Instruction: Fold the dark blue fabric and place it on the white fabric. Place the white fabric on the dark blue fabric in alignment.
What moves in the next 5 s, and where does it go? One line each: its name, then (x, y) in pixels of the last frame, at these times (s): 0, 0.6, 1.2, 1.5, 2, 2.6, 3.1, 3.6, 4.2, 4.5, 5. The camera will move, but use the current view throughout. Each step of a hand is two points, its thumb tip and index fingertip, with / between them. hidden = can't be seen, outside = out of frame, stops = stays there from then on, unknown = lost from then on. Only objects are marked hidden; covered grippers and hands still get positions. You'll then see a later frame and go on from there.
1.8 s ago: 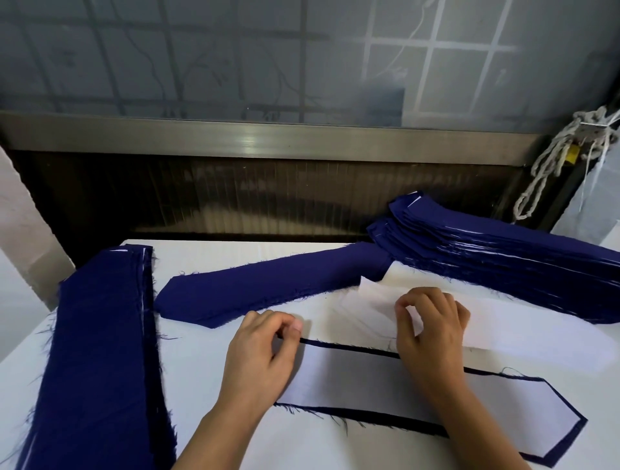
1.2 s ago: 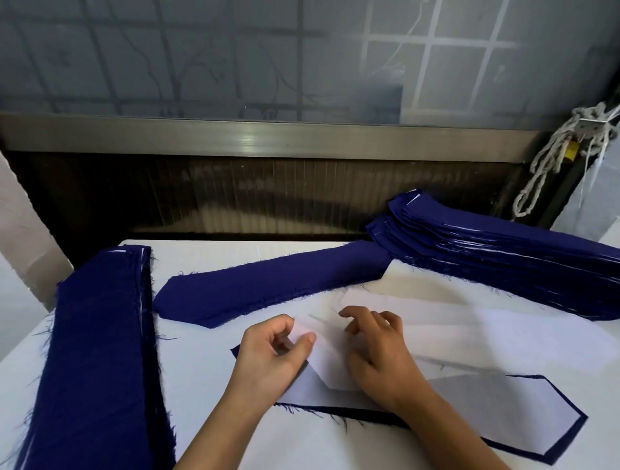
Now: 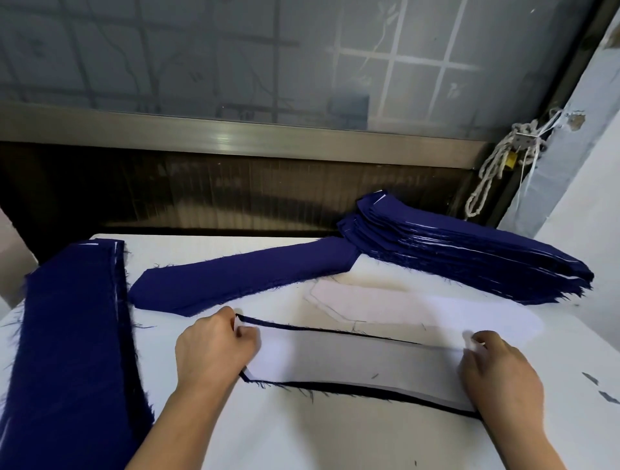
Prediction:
dark blue fabric strip: (247, 273) (247, 273) (257, 271) (261, 271) (262, 270) (263, 268) (255, 268) stops
left hand: (238, 330)/(232, 340) (233, 328)/(227, 320) (170, 277)/(160, 282) (186, 283)/(182, 288) (179, 268)/(164, 253) (249, 310)/(240, 309) (196, 286)/(192, 279) (187, 280)/(184, 284) (212, 284)/(206, 291) (195, 274)/(190, 279) (217, 288)/(209, 298)
right hand: (473, 356)/(476, 345) (482, 367)/(486, 347) (477, 368)/(478, 355) (477, 370)/(478, 358) (478, 368)/(481, 357) (435, 338)/(437, 333) (418, 359)/(415, 343) (416, 352)/(414, 346) (415, 355)/(412, 351) (417, 361)/(413, 354) (415, 352)/(413, 354)

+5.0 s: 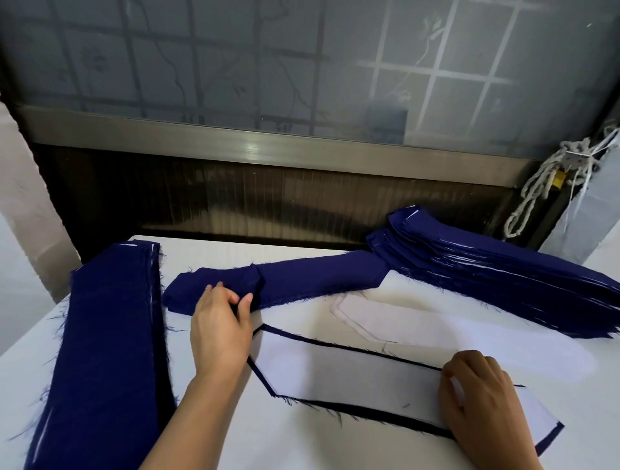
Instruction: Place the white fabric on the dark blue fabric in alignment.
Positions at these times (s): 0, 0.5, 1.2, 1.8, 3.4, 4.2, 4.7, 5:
dark blue fabric strip: (286, 279) (330, 278) (370, 354) (408, 397) (417, 402) (125, 398) (108, 381) (107, 379)
left hand: (247, 296)/(239, 306) (285, 324)/(312, 303) (242, 299)/(250, 287) (254, 325)/(260, 326) (265, 335)/(260, 331) (136, 246)/(111, 224) (141, 263)/(133, 225) (133, 262)/(130, 242)
right hand: (451, 381)/(449, 382) (388, 364)/(398, 321) (492, 363)/(487, 352) (530, 396)/(537, 382) (525, 403)/(518, 399) (257, 469)/(248, 419) unknown

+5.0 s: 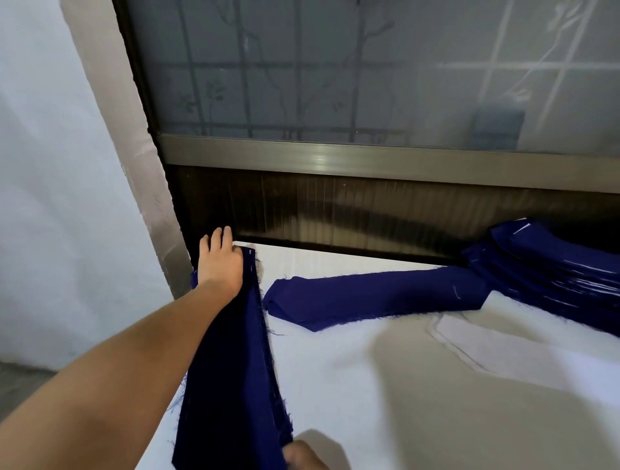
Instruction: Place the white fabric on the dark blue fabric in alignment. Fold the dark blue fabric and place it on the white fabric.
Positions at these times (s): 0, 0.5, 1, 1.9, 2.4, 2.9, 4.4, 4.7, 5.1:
dark blue fabric strip: (231, 373) (250, 354) stops
dark blue fabric strip: (375, 295) (389, 297) (432, 304) (489, 402) (514, 448) (511, 443) outside stops
white interfacing strip: (547, 363) (547, 363) (547, 363) (547, 363) (547, 363) (589, 381) (567, 381) (526, 381) (542, 384)
left hand: (238, 266)/(236, 248) (310, 294)/(291, 284) (405, 341)/(412, 332) (345, 326)/(342, 334) (356, 345)/(351, 330) (371, 365)/(372, 360) (408, 352)/(408, 362) (418, 351)/(391, 371) (420, 365)/(409, 380)

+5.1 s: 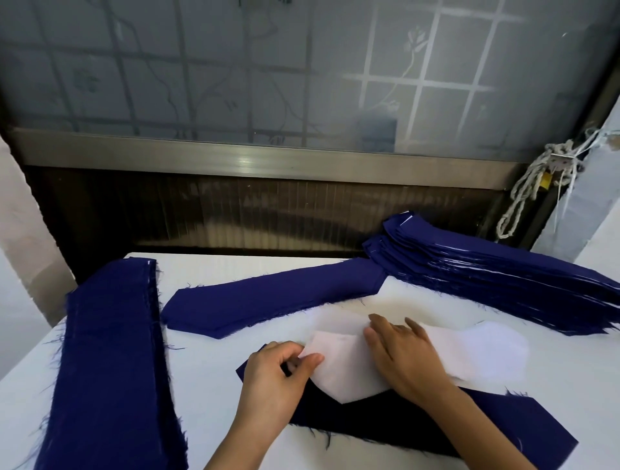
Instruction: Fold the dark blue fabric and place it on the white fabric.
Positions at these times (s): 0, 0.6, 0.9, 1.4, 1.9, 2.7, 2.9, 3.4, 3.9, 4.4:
white interfacing strip: (431, 351) (427, 355) (391, 355) (397, 340) (414, 390) (396, 408) (403, 410) (400, 409) (396, 407) (400, 413)
white interfacing strip: hidden (426, 319) (426, 319) (426, 319) (426, 319) (426, 319) (499, 350) (515, 349) (494, 350) (494, 350)
left hand: (317, 353)/(307, 369) (316, 352)/(294, 372) (292, 340)/(291, 347) (277, 335)/(277, 349) (255, 346)/(257, 375) (258, 371)/(253, 364) (256, 368)/(254, 361) (258, 375)/(255, 364) (257, 378)/(250, 360) (209, 296)/(198, 293)
right hand: (370, 328)/(367, 316) (347, 354)/(345, 337) (403, 344)/(398, 336) (509, 339)/(510, 334) (541, 381)/(555, 370) (510, 402)/(516, 370) (486, 368)/(488, 359) (454, 343)/(463, 318) (390, 348)/(390, 330) (392, 347)/(396, 344)

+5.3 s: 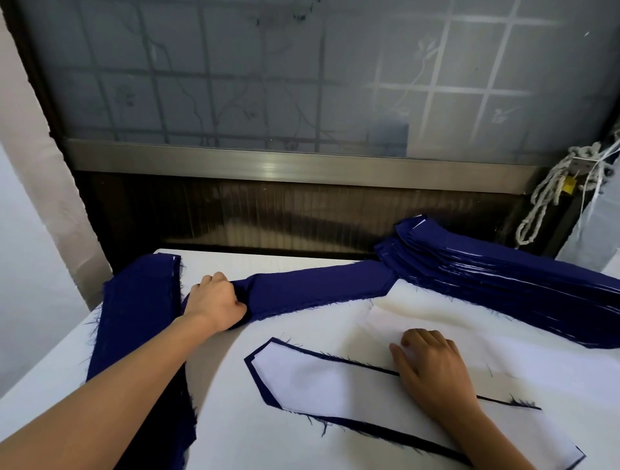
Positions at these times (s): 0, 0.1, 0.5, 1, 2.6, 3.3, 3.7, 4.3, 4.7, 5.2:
dark blue fabric strip: (295, 291) (296, 291) (295, 289) (361, 300) (401, 423) (161, 409) (117, 367) (117, 367) (118, 338) (118, 338)
dark blue fabric strip: hidden hidden hidden (279, 292) (279, 292) (279, 292) (279, 292) (279, 292) (289, 288) (297, 289)
left hand: (237, 301)/(229, 306) (239, 302)/(236, 307) (242, 283)/(236, 272) (369, 369)/(385, 373) (277, 346)/(259, 353) (139, 249)/(155, 249) (147, 261)/(141, 244) (178, 275)/(180, 259) (228, 292)/(223, 294) (232, 298)/(229, 298)
right hand: (397, 350)/(406, 356) (397, 351)/(406, 355) (398, 350)/(406, 349) (369, 356)/(359, 333) (518, 421)/(553, 443) outside/(319, 464) unknown

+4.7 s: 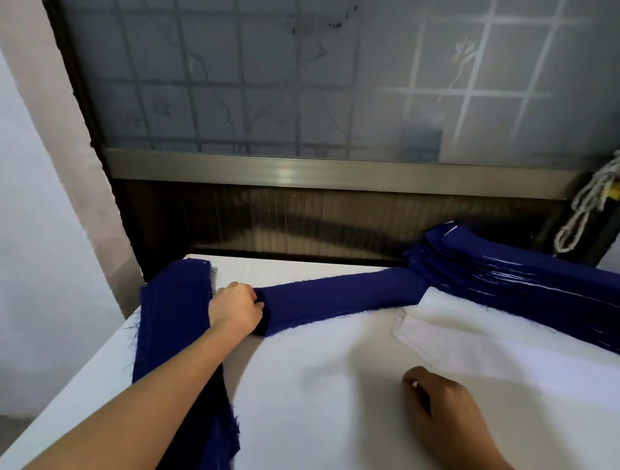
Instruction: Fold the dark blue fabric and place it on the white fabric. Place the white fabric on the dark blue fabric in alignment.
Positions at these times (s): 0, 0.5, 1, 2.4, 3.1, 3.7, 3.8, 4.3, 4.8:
white interfacing strip: (518, 363) (518, 363) (518, 363) (518, 363) (544, 367) (553, 364) (553, 362) (592, 359) (540, 407)
dark blue fabric strip: (329, 298) (340, 299) (344, 301) (465, 423) (443, 421) (449, 439) stops
left hand: (260, 298)/(255, 300) (265, 305)/(261, 305) (267, 299)/(262, 278) (311, 340)/(310, 343) (321, 373)/(321, 367) (320, 373)/(319, 367) (320, 373)/(319, 367) (360, 349)/(361, 359) (407, 379)/(406, 390)
right hand: (405, 387)/(402, 389) (411, 396)/(414, 404) (411, 395)/(413, 402) (578, 419)/(579, 394) (437, 339)/(433, 335) (466, 328)/(458, 336) (477, 324)/(473, 337) (518, 312)/(519, 326) (433, 390)/(423, 354)

